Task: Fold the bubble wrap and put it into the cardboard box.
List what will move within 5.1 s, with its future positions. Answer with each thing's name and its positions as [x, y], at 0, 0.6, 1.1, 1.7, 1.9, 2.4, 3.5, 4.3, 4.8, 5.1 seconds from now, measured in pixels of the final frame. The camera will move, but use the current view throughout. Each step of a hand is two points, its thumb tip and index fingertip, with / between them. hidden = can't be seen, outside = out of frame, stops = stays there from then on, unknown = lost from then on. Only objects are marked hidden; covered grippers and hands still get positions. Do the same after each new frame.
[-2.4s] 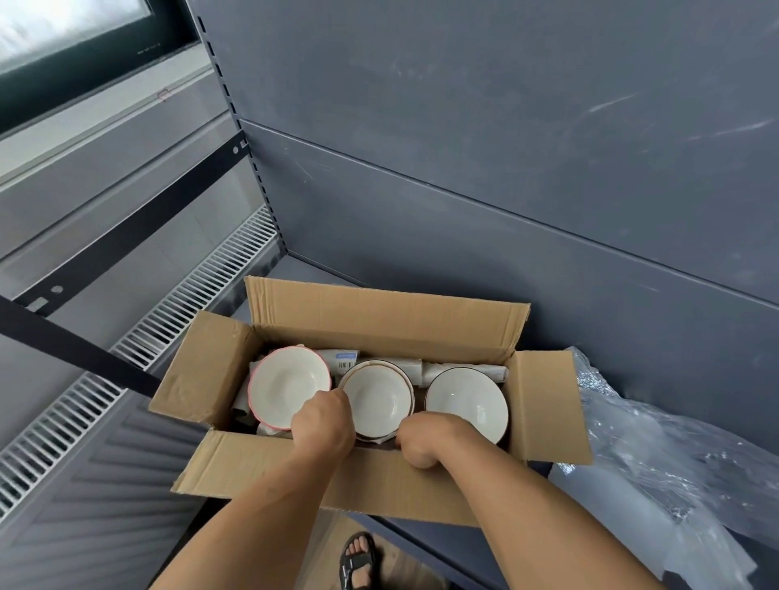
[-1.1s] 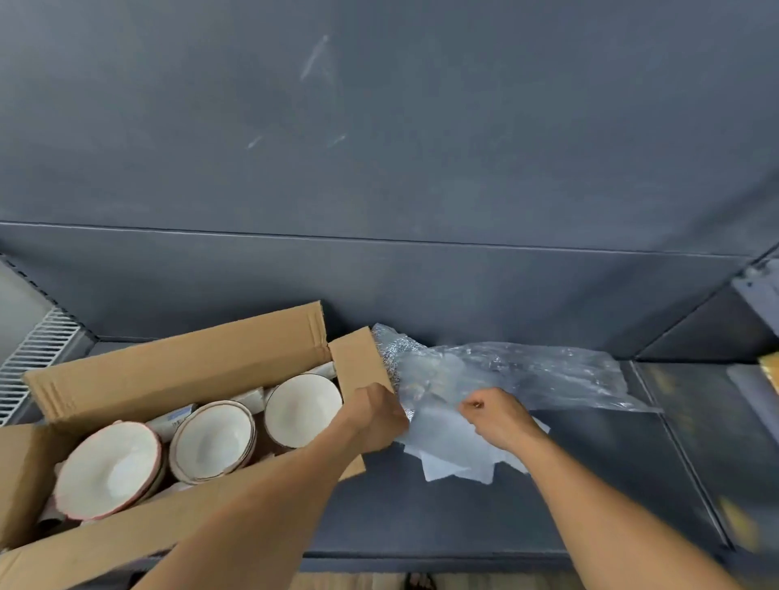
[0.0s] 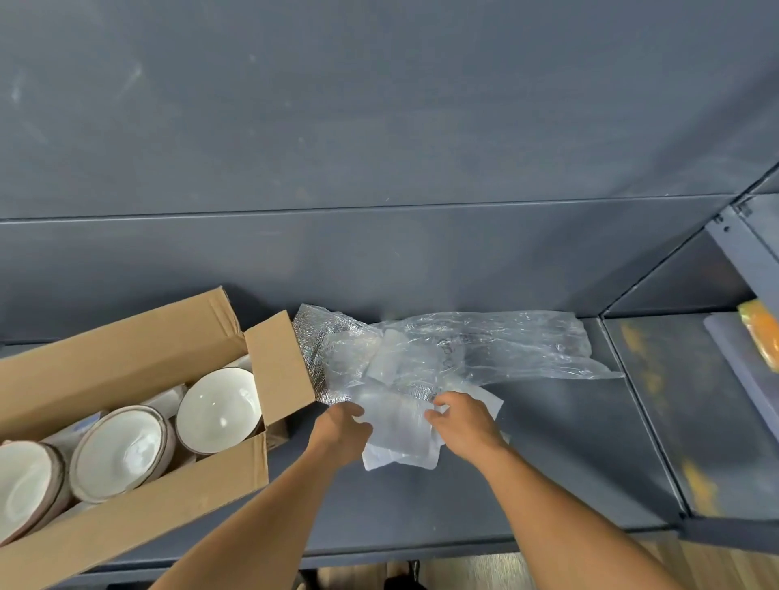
large silver-backed bubble wrap sheet: [324, 347] [324, 347] [319, 347] [331, 388] [348, 489] [354, 447] [236, 468] [158, 449] [149, 444] [160, 440]
left hand: [364, 427]/[361, 413] [376, 388]/[365, 352] [356, 395]/[337, 390] [359, 408]/[362, 413] [357, 414]/[363, 419] [304, 413]/[309, 410] [159, 441]/[175, 459] [81, 479]/[99, 458] [104, 466]/[111, 451] [117, 459]/[127, 450]
right hand: [428, 409]/[431, 403] [444, 380]/[449, 362] [433, 393]/[440, 377] [416, 385]/[418, 388] [415, 388]/[415, 395] [377, 413]/[385, 422] [262, 433]/[263, 437] [220, 434]/[179, 435] [186, 437]/[168, 423] [191, 432]/[181, 425]

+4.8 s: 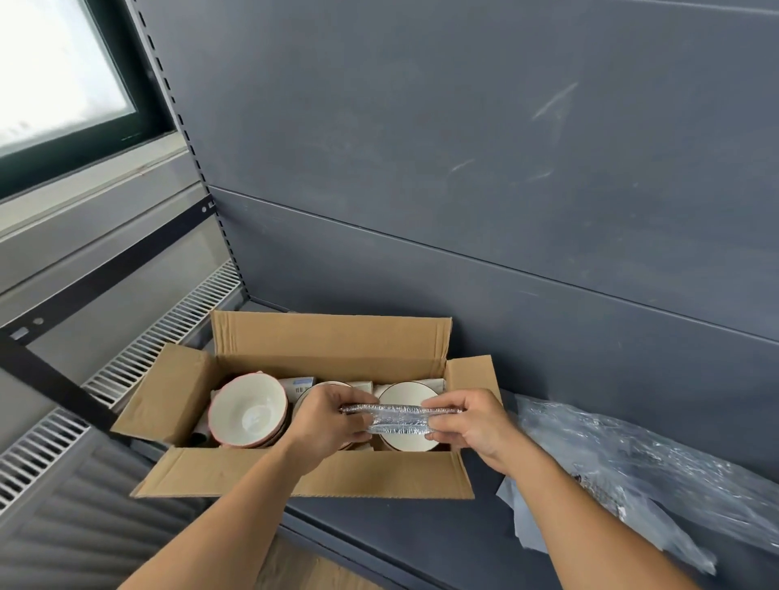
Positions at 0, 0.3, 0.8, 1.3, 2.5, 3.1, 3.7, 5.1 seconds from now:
large silver-backed bubble wrap sheet: [399, 418] [396, 419] [408, 446] [405, 450] [403, 453] [411, 452] hidden hidden
small silver-backed white wrap sheet: [599, 493] [599, 493] [599, 493] [599, 493] [599, 493] [599, 493] [599, 493] [603, 522]
left hand: [371, 420]/[378, 411] [364, 419]/[374, 416] [376, 437]/[394, 442] [376, 441]/[391, 446] [375, 435]/[378, 442] [397, 443]/[389, 454] [396, 434]/[383, 442] [580, 514]/[545, 493]
right hand: [429, 426]/[422, 408] [424, 423]/[419, 414] [434, 436]/[422, 437] [438, 435]/[423, 439] [437, 439]/[429, 439] [422, 445]/[428, 453] [460, 422]/[457, 433] [604, 527]/[630, 547]

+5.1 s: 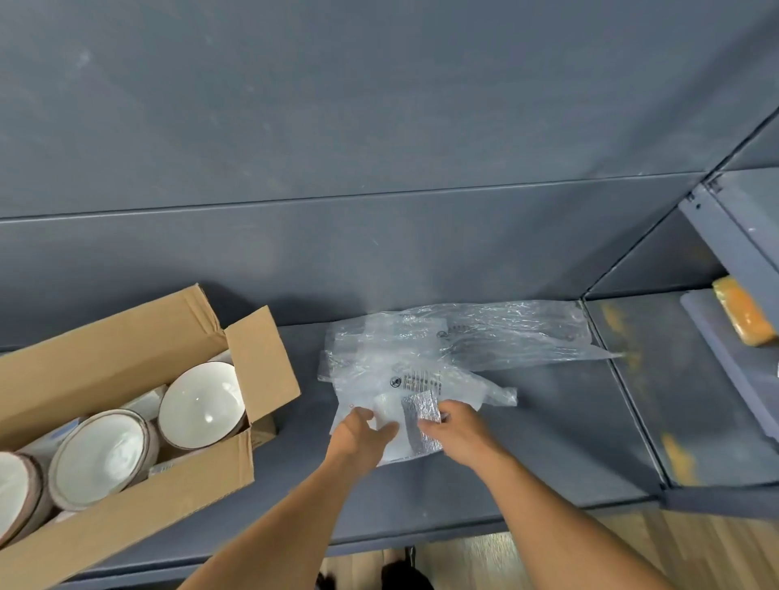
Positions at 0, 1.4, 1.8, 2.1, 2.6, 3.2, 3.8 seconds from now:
small silver-backed white wrap sheet: [408, 421] [370, 379] [356, 384] [336, 400] [280, 405] [242, 398] [224, 400]
left hand: [394, 420]/[370, 412] [358, 416]/[354, 386] [319, 409]/[331, 388] [291, 408]/[307, 396] [248, 424]/[253, 389] [212, 403]/[215, 384] [198, 401]/[210, 386]
right hand: [418, 420]/[440, 427] [394, 385]/[391, 390] [382, 377]/[355, 372] [358, 373]/[336, 382] [294, 382]/[281, 371] [254, 368]/[248, 365] [237, 397]/[230, 394]

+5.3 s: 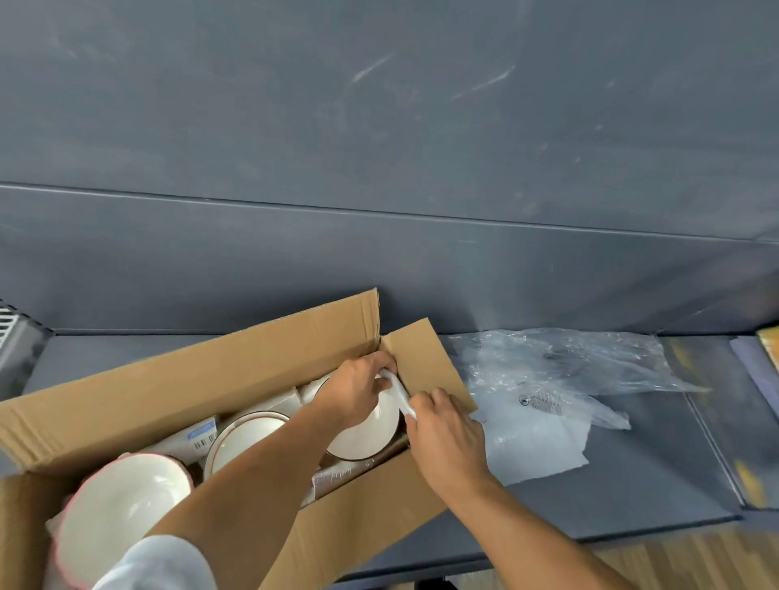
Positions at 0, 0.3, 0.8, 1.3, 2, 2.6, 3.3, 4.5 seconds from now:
small silver-backed white wrap sheet: [398, 392] [394, 389] [394, 384] [393, 381] [395, 398] [396, 412] [396, 412] hidden
left hand: [384, 377]/[391, 372] [381, 376]/[388, 370] [380, 368]/[381, 366] [379, 366]/[382, 372] [385, 376]/[384, 377] [360, 386]/[366, 373] [520, 413]/[514, 417] [588, 380]/[570, 320]
right hand: [415, 449]/[416, 430] [421, 456]/[415, 436] [427, 469]/[415, 447] [409, 421]/[395, 400] [411, 418]/[392, 393] [432, 399]/[418, 389] [570, 431]/[559, 413] [627, 347]/[610, 349]

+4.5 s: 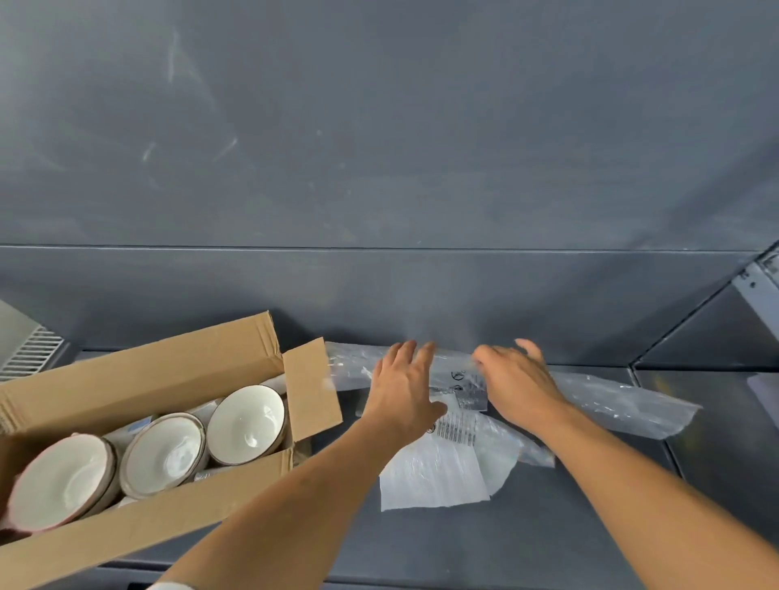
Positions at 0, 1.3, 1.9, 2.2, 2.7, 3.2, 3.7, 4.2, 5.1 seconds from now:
long clear plastic bag: [511, 386] [390, 461] [256, 516] [223, 502] [186, 483] [160, 420] [141, 434] [165, 440] [192, 415]
left hand: [444, 399]/[430, 338] [342, 444]/[338, 416] [215, 436]/[215, 433] [194, 479]/[216, 449] [140, 524]/[138, 513] [29, 410]/[111, 407] [82, 413]/[108, 431] [56, 453]/[59, 464] [120, 443]/[123, 437]
right hand: [497, 367]/[480, 368] [345, 434]/[332, 407] [217, 382]/[206, 400] [189, 373]/[171, 389] [160, 385]/[153, 384] [126, 430]/[152, 391] outside/[58, 445] [92, 504]/[120, 484] [158, 401]/[164, 407]

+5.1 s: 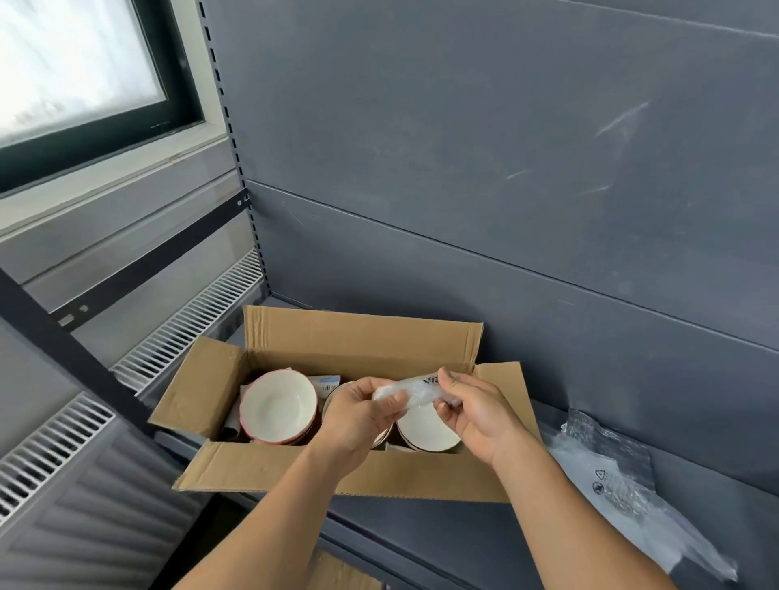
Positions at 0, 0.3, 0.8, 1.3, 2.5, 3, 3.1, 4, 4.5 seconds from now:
long clear plastic bag: [414, 392] [423, 373] [419, 369] [394, 382] [382, 395] [386, 398] [387, 397] [393, 403] [393, 403]
left hand: [407, 398]/[405, 393] [403, 384]/[400, 372] [391, 423]/[394, 387] [399, 417]/[392, 390] [394, 418]/[388, 384] [395, 419]/[391, 385] [397, 422]/[393, 385] [414, 431]/[410, 419] [505, 478]/[501, 480]
right hand: [435, 373]/[429, 379] [445, 354]/[443, 356] [434, 343]/[431, 347] [403, 353]/[405, 362] [394, 388]/[392, 390] [409, 394]/[400, 407] [407, 392]/[391, 404] [472, 409]/[463, 397] [544, 482]/[542, 482]

